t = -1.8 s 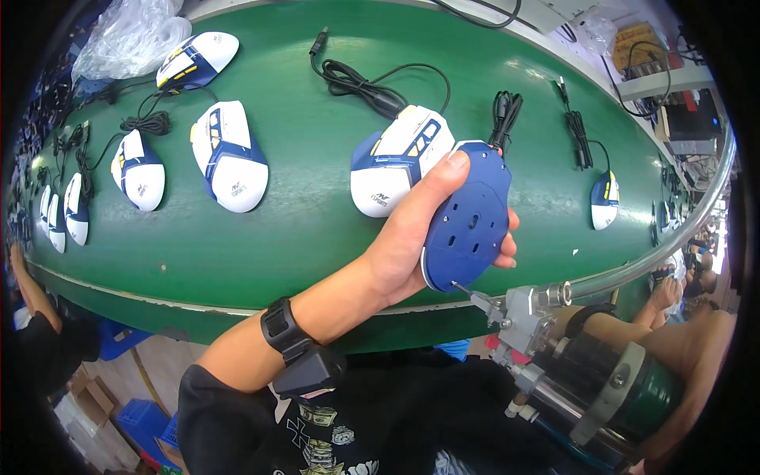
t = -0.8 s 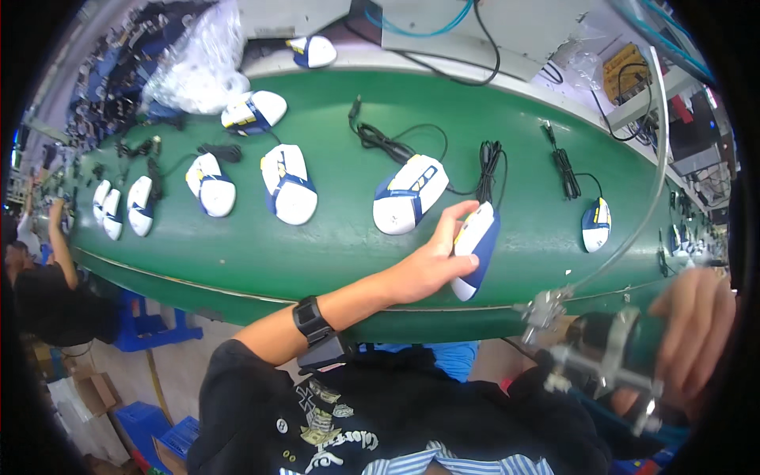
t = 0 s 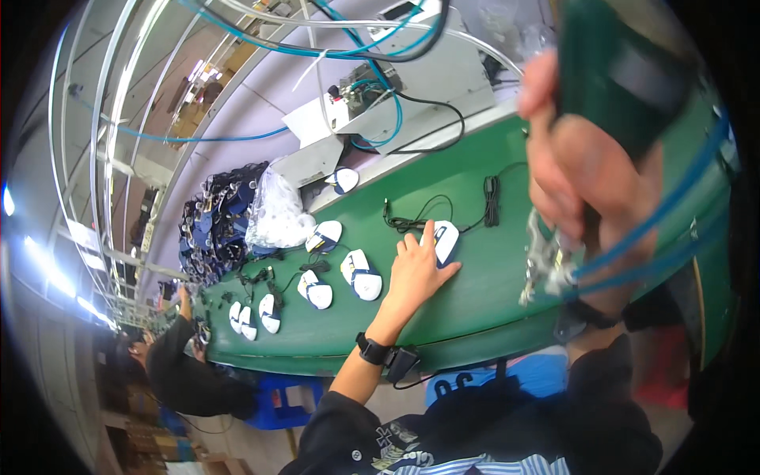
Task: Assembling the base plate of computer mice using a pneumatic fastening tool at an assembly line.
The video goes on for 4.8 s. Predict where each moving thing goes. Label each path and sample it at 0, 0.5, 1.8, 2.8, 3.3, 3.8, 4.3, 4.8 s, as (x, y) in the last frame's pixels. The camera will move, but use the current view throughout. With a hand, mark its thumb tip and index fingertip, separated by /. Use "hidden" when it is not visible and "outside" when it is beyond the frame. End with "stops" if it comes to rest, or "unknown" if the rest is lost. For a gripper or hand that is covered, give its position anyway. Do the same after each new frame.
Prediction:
green pneumatic screwdriver: (594, 131) (463, 70) (448, 211) (450, 214) (469, 221) (429, 224) (425, 222) (429, 217)
white and blue wired mouse: (541, 215) (582, 193) (582, 193) (582, 193) (582, 193) (582, 193) (582, 193) hidden
white and blue wired mouse: (441, 242) (441, 247) (447, 258) (456, 257) (455, 252) stops
left hand: (451, 269)/(425, 223) (408, 234)/(453, 221) (424, 228)/(463, 222) (429, 224)/(476, 227) (427, 224)/(468, 225) (424, 226)/(461, 224) (427, 228)/(461, 220) (423, 223)/(463, 221)
right hand: (557, 130)/(522, 96) (450, 114)/(448, 93) (422, 173)/(433, 166) (443, 202)/(451, 192) (501, 202)/(499, 192) (419, 210)/(428, 198) (423, 215)/(432, 203) (427, 211)/(433, 201)

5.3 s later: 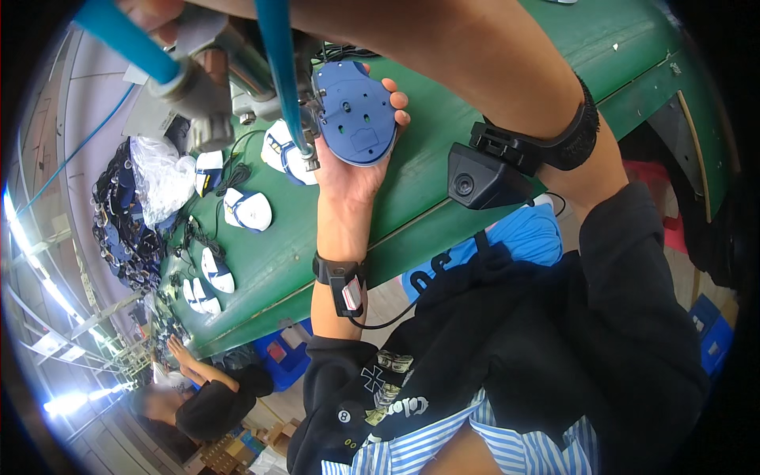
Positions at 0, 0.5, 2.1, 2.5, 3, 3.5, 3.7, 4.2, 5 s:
green pneumatic screwdriver: (232, 59) (241, 57) hidden (368, 50) (345, 82) (268, 149) (136, 211) hidden hidden
white and blue wired mouse: (355, 113) (358, 109) (283, 155) (298, 147) (297, 150) (282, 160) (262, 159) (459, 54) (459, 54)
white and blue wired mouse: (287, 153) (287, 153) (287, 153) (287, 153) (287, 153) (287, 153) (287, 153) (287, 153) (255, 226)
left hand: (307, 94)/(357, 65) (304, 92)/(357, 67) (278, 106)/(332, 75) (283, 100)/(331, 73) (283, 103)/(331, 75) (279, 111)/(324, 78) (272, 106)/(324, 74) (373, 74)/(288, 51) (288, 150)/(339, 108)
right hand: (195, 32)/(238, 16) (178, 16)/(224, 3) unknown

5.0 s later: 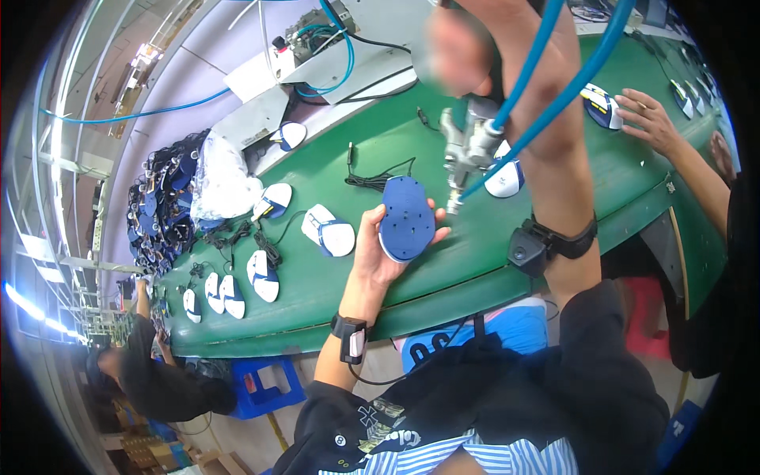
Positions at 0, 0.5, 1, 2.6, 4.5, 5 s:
green pneumatic screwdriver: (477, 119) (408, 140) (388, 164) (338, 230) (321, 255) (313, 249)
white and blue wired mouse: (406, 218) (402, 230) (397, 236) (388, 243) (356, 249) (370, 250)
left hand: (380, 205)/(414, 191) (376, 201)/(416, 198) (371, 205)/(409, 199) (361, 212)/(398, 204) (331, 214)/(365, 196) (343, 213)/(388, 205)
right hand: outside/(462, 10) outside/(395, 42) (319, 22)/(340, 74) (174, 96)/(198, 111) (180, 162)/(190, 141) (178, 159)/(191, 134)

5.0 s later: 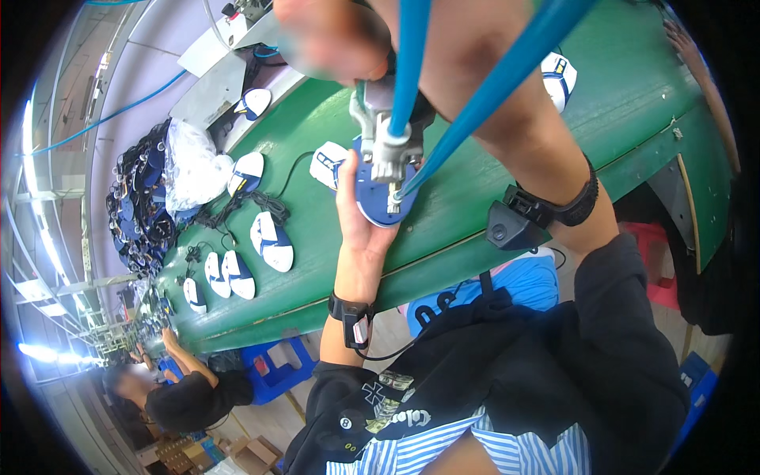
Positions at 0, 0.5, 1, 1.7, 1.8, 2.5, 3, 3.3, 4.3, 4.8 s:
green pneumatic screwdriver: (386, 113) (495, 62) (551, 48) (560, 42) (561, 40) (624, 70) hidden hidden (482, 18) (454, 4)
white and blue wired mouse: (382, 188) (412, 184) (412, 184) (412, 184) (412, 184) (412, 184) (412, 184) (412, 184) (389, 144) (357, 149)
white and blue wired mouse: (328, 165) (328, 165) (328, 165) (328, 165) (328, 165) (363, 155) (267, 284) (265, 290) stops
left hand: (345, 157)/(391, 144) (388, 165)/(374, 140) (426, 190)/(417, 174) (409, 200)/(409, 189) (407, 202)/(409, 189) (375, 172)/(367, 138) (259, 232)/(259, 219) (320, 176)/(311, 166) (351, 126)/(399, 105) (336, 127)/(389, 108)

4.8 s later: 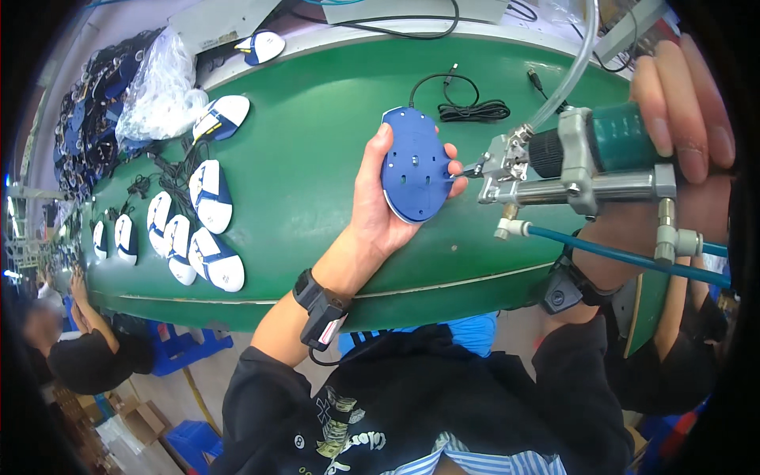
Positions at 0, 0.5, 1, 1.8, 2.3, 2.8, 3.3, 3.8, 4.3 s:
green pneumatic screwdriver: (606, 145) (577, 137) (650, 215) (514, 211) (589, 226) (664, 245) (652, 233) (575, 152) (517, 167)
white and blue wired mouse: (414, 164) (382, 171) (375, 168) (355, 170) (417, 124) (502, 180) stops
white and blue wired mouse: (210, 196) (210, 196) (210, 196) (210, 196) (210, 196) (210, 196) (245, 190) (375, 242) (377, 244)
left hand: (372, 123)/(426, 129) (368, 125)/(430, 129) (364, 125)/(421, 129) (345, 128)/(405, 129) (451, 143)/(383, 94) (249, 242)/(196, 245) (264, 186)/(239, 160) (328, 207)/(389, 202) (332, 208)/(391, 214)

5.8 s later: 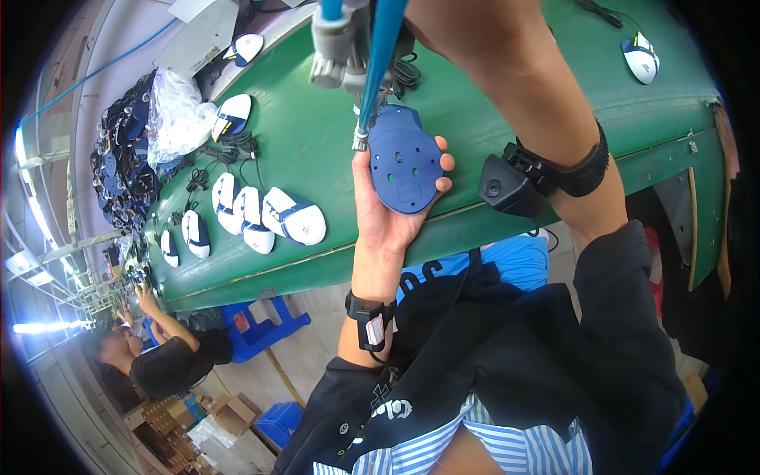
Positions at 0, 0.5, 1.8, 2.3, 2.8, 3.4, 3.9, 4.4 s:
green pneumatic screwdriver: (356, 42) (411, 48) hidden hidden (355, 230) (352, 353) (348, 381) (709, 307)
white and blue wired mouse: (403, 159) (399, 157) (374, 162) (364, 162) (362, 162) (351, 162) (358, 176) (403, 67)
left hand: (358, 141)/(410, 121) (353, 141)/(405, 122) (338, 149)/(379, 125) (328, 150)/(370, 126) (319, 152)/(371, 130) (311, 149)/(356, 123) (309, 150)/(359, 125) (427, 97)/(338, 61)

